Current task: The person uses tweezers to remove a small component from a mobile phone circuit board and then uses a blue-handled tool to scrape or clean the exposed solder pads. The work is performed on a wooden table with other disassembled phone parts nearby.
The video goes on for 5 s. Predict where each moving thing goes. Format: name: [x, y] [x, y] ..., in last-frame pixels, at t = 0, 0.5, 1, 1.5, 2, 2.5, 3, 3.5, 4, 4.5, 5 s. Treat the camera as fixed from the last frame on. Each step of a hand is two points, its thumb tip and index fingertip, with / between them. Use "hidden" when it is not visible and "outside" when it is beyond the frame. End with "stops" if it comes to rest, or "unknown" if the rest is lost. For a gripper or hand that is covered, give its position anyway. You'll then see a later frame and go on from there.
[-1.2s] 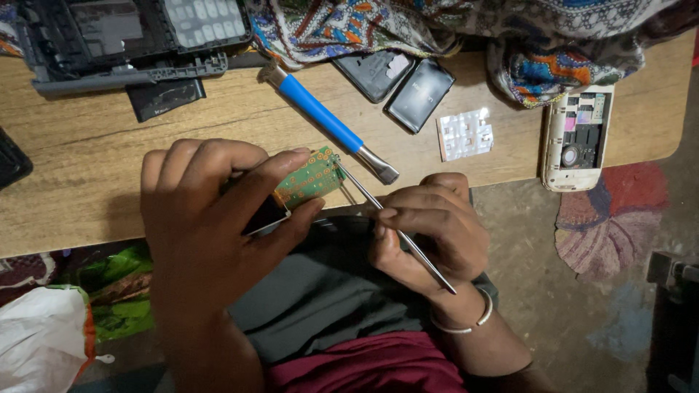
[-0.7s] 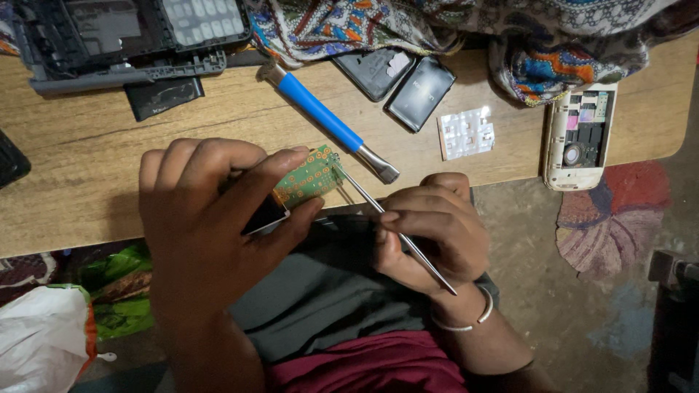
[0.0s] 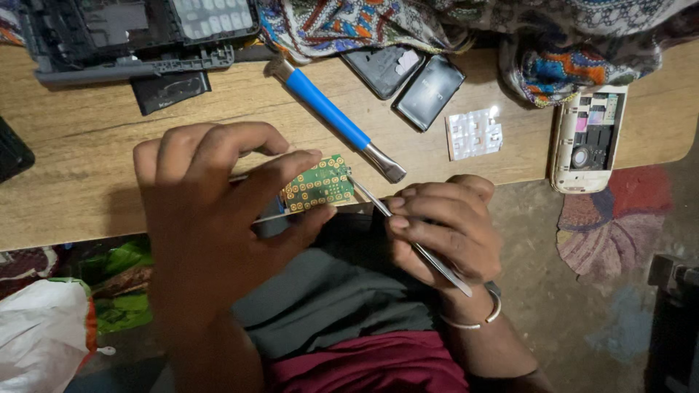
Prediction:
right hand: [385, 222]/[399, 223] [381, 221]/[405, 230] [381, 211]/[403, 223] [376, 217]/[395, 222] [374, 228]/[390, 230] [382, 222]/[402, 224] [389, 210]/[405, 221] [391, 209]/[408, 223] [387, 211]/[403, 221] [386, 207]/[403, 223] [384, 226]/[402, 230]

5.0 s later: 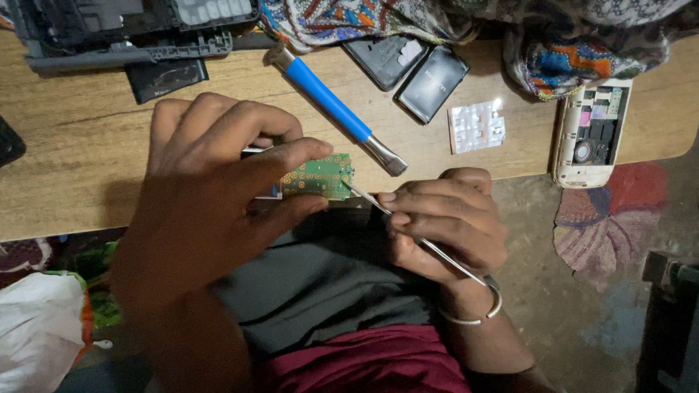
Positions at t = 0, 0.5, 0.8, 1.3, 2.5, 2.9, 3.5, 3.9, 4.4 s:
metal tweezers: [414, 233] [410, 228] [415, 230] [408, 230] [411, 230] [411, 231] [404, 223] [407, 226] [427, 213]
right hand: [385, 221]/[403, 225] [390, 201]/[403, 219] [388, 211]/[408, 223] [384, 207]/[402, 219] [385, 213]/[404, 218] [384, 213]/[408, 217] [376, 211]/[397, 212] [381, 209]/[403, 212] [411, 206]/[432, 203]

